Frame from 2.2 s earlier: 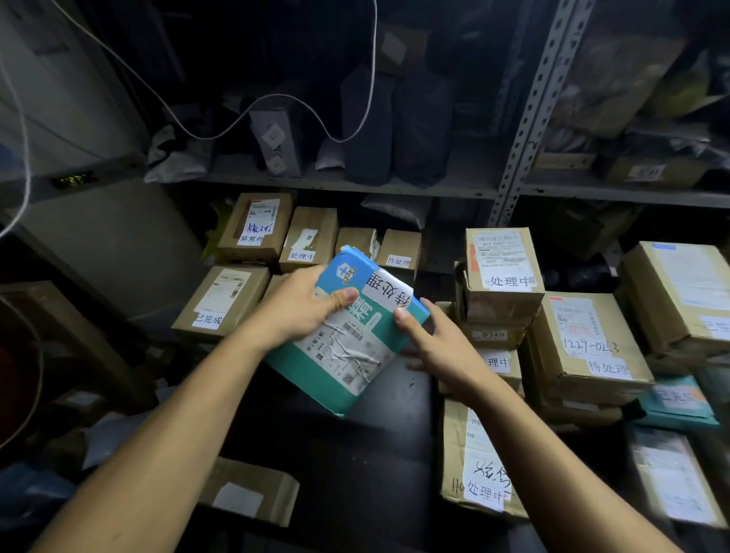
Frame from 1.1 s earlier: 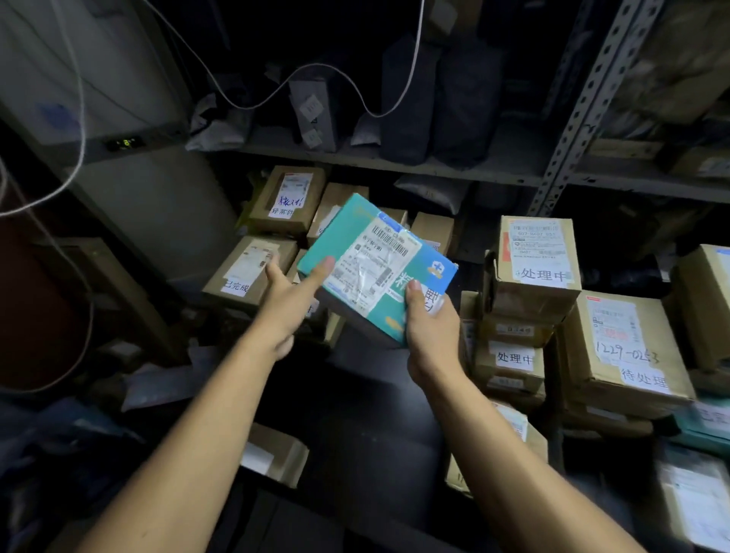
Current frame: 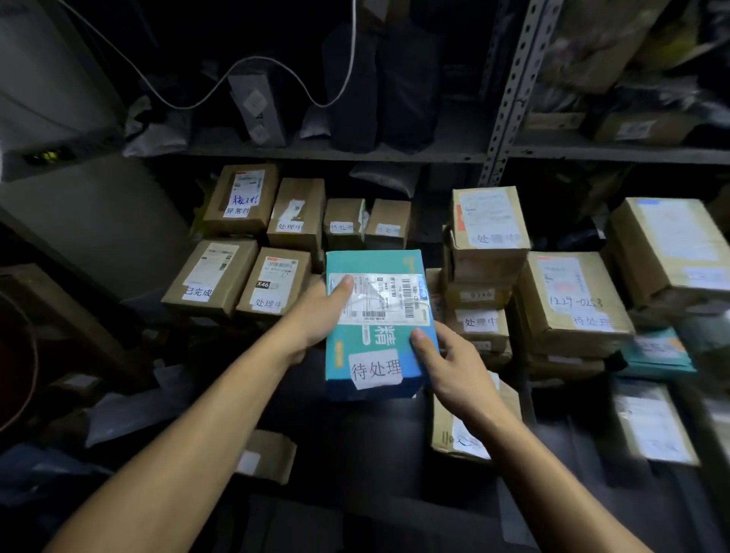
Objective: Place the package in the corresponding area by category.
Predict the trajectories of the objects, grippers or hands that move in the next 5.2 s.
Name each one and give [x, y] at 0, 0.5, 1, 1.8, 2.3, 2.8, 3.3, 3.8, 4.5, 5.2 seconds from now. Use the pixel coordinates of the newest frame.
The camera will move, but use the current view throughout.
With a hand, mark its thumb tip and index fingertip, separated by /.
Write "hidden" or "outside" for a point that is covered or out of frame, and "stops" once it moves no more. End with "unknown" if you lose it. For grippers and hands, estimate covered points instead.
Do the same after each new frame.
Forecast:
teal and blue box: [378, 323] [555, 407] [634, 431] [595, 434] [577, 428] [578, 428] [583, 421] stops
long flat cardboard box labeled 已完成: [262, 456] [262, 456] [262, 456] [262, 456] [262, 456] [262, 456] [262, 456] [233, 452] [217, 349] [369, 341]
left hand: [352, 274]/[365, 285] [537, 360]/[541, 364] [613, 398]/[611, 397] [577, 407]/[568, 407] [563, 409]/[549, 414] [560, 402]/[542, 405] [453, 350]/[432, 352] [216, 407]/[182, 404] [194, 347]/[196, 351] [317, 290]/[312, 273]
right hand: [413, 329]/[403, 325] [641, 434]/[610, 418] [726, 462]/[699, 451] [661, 451]/[644, 448] [627, 447]/[629, 453] [623, 435]/[633, 425] [479, 356]/[486, 326] [244, 441]/[255, 390] [224, 359]/[226, 335] [404, 330]/[376, 312]

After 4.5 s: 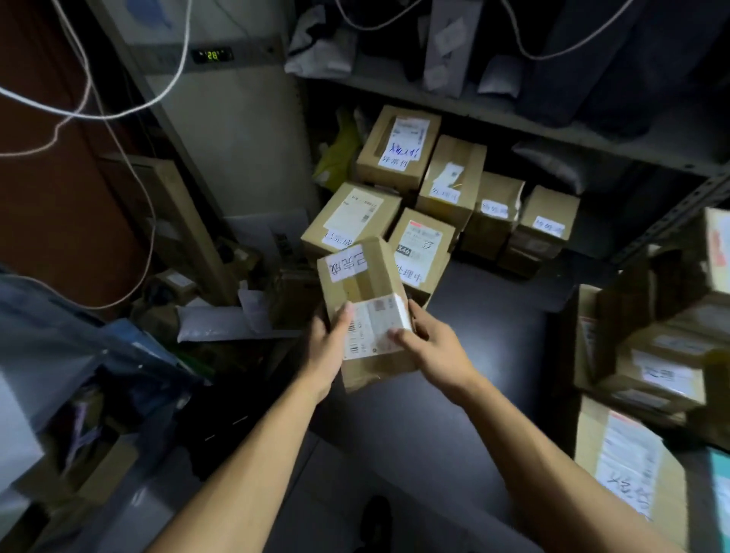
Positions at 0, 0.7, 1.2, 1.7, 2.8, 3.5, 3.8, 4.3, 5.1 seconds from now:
long flat cardboard box labeled 已完成: [367, 312] [582, 367] [694, 322] outside outside outside outside outside outside
left hand: [349, 303]/[340, 305] [563, 299]/[534, 270] [632, 352]/[609, 302] outside outside outside outside outside [393, 247]/[390, 230]
right hand: [390, 331]/[387, 303] [676, 388]/[639, 352] outside outside outside outside outside outside [439, 269]/[447, 265]

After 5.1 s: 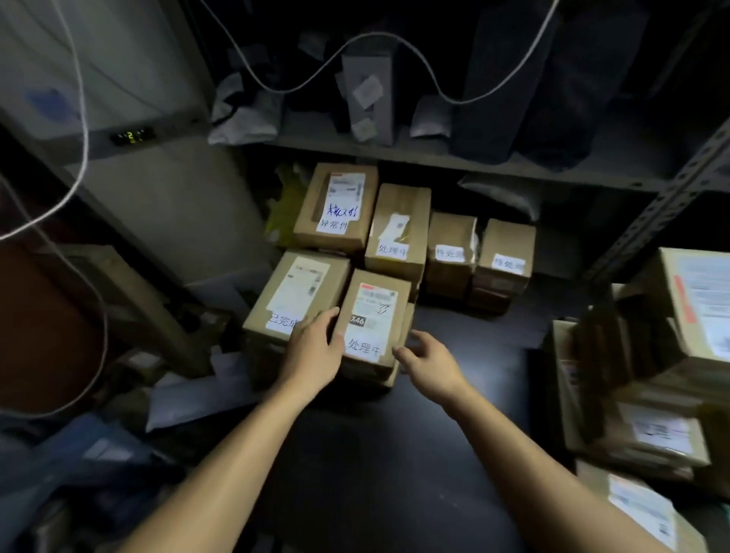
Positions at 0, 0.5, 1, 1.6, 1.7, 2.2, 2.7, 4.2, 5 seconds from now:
cardboard box labeled X46 处理中: [372, 319] [380, 327] [464, 340] [641, 428] [668, 449] outside [671, 541] hidden [679, 552]
wide cardboard box labeled 已完成: [297, 296] [297, 296] [297, 296] [297, 296] [297, 296] [297, 296] [297, 296] [297, 296] [329, 334]
left hand: [338, 330]/[334, 308] [357, 342]/[340, 312] [451, 375]/[436, 327] outside/[617, 438] outside/[641, 461] outside outside/[661, 550] [264, 322]/[254, 305] [282, 373]/[281, 364]
right hand: [393, 347]/[404, 334] [389, 353]/[394, 345] [498, 390]/[498, 372] outside outside outside outside [319, 338]/[339, 317] [348, 372]/[360, 356]

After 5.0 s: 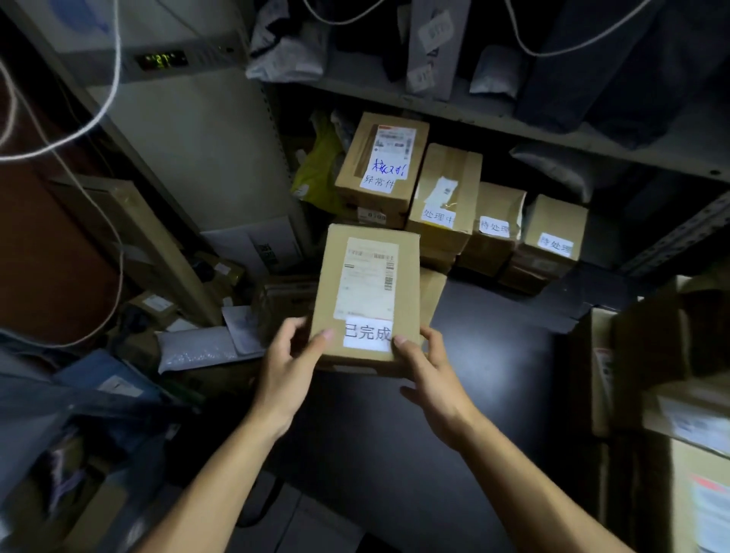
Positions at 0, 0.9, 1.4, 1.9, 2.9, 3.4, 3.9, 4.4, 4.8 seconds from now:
wide cardboard box labeled 已完成: [367, 296] outside outside outside outside outside outside outside outside
left hand: [329, 330]/[323, 321] outside unknown
right hand: [394, 336]/[404, 321] outside unknown

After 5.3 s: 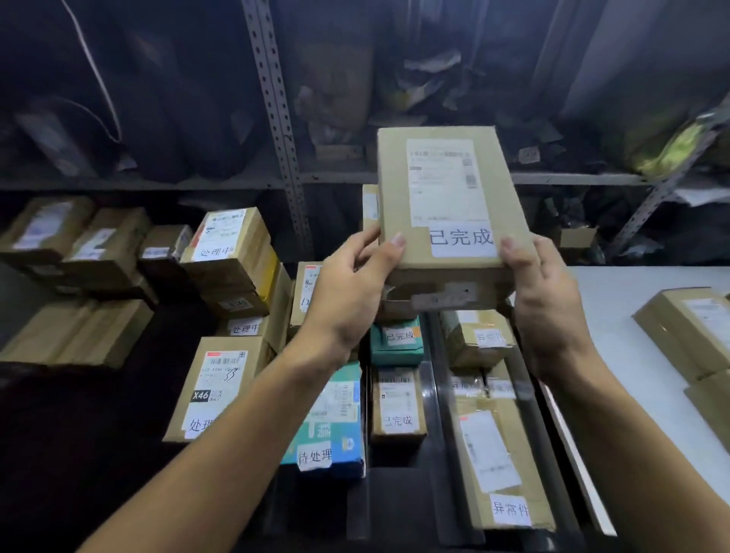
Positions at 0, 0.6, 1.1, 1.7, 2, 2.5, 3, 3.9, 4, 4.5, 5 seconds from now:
wide cardboard box labeled 已完成: [448, 208] [397, 188] [401, 189] [408, 189] stops
taped cardboard box with torn label and 处理中 tag: [106, 239] [106, 239] [106, 239] [106, 239] [106, 239] [106, 239] [106, 239] [71, 224] [73, 223] [110, 259] [125, 352]
left hand: [397, 240]/[384, 226] [360, 183]/[366, 194] [353, 186]/[322, 173] [250, 286]/[248, 254] [134, 314]/[131, 287] [10, 292]/[9, 279] [48, 260]/[49, 259] [28, 256]/[44, 250] [18, 257]/[42, 251] [48, 307]/[72, 295] [37, 409]/[85, 394]
right hand: [510, 236]/[498, 232] [432, 181]/[430, 190] [431, 181]/[462, 172] [277, 278]/[301, 240] [164, 302]/[185, 263] [45, 287]/[68, 265] [93, 245]/[120, 249] [70, 241]/[78, 244] [71, 242]/[80, 247] [115, 296]/[128, 303] [125, 398]/[155, 404]

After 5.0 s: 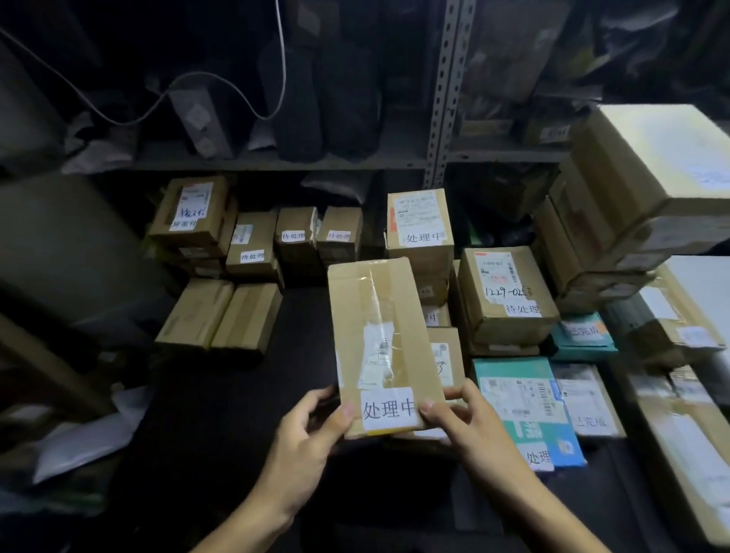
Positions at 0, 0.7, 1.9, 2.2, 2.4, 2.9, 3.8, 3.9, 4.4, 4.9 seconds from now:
taped cardboard box with torn label and 处理中 tag: [383, 345] [437, 351] hidden hidden hidden hidden [441, 422] stops
cardboard box with blue handwriting labeled 异常件: [192, 209] [192, 209] [192, 209] [189, 210] [194, 210] [200, 199] [444, 304] [465, 305] [551, 337] [671, 389]
left hand: [354, 408]/[350, 389] [407, 392]/[407, 383] [158, 234]/[159, 228] [153, 226]/[149, 220] [157, 217]/[165, 221] [149, 216]/[145, 209] [390, 394]/[386, 321] [412, 394]/[404, 322] [504, 412]/[491, 334] [707, 485]/[624, 390]
right hand: [416, 397]/[430, 402] [462, 399]/[471, 401] [205, 232]/[205, 221] [198, 218]/[216, 216] [193, 215]/[200, 221] [194, 213]/[215, 208] [500, 385]/[500, 345] [529, 395]/[524, 349] [653, 440]/[616, 392] outside

